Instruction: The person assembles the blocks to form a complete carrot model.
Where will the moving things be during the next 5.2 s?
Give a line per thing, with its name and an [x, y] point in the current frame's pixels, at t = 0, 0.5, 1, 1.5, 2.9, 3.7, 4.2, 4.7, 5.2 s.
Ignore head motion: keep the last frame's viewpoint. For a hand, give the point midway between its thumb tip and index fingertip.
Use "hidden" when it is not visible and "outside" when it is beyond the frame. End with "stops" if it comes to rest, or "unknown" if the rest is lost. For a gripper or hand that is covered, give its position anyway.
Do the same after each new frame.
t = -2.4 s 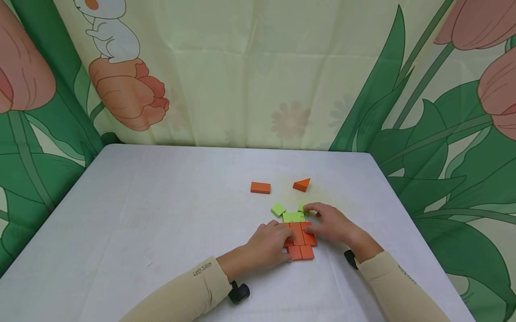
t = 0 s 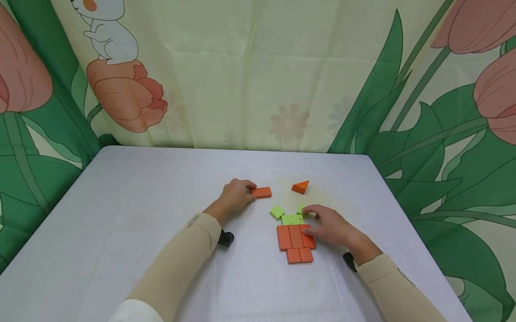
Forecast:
orange rectangular block: [261, 192] [269, 197] [281, 222] [298, 253] [302, 269] stops
left hand: [258, 194] [264, 199] [277, 224] [294, 254] [299, 271] [299, 264] unknown

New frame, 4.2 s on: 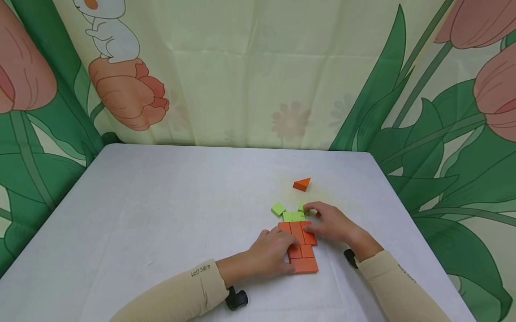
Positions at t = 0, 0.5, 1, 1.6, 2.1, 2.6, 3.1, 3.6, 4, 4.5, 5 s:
orange triangular block: [302, 184] [302, 184] [302, 184] [302, 184] [302, 184] [301, 185] [303, 188] [308, 188] [312, 191] [315, 207] [314, 225]
right hand: [307, 219] [307, 219] [307, 219] [307, 219] [306, 214] [308, 186] [310, 186] [315, 189] [319, 192] [321, 208] [318, 227]

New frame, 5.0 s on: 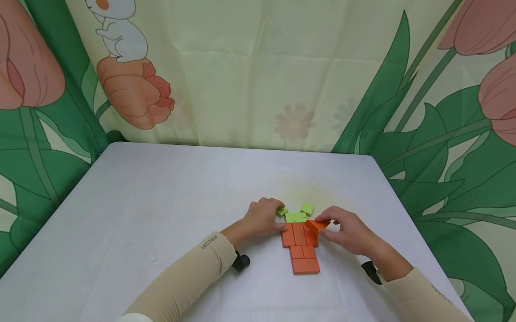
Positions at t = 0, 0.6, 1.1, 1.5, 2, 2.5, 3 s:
orange triangular block: [317, 226] [307, 262] [309, 279] [308, 279] [309, 279] [308, 278] hidden
right hand: [320, 228] [310, 264] [310, 282] stops

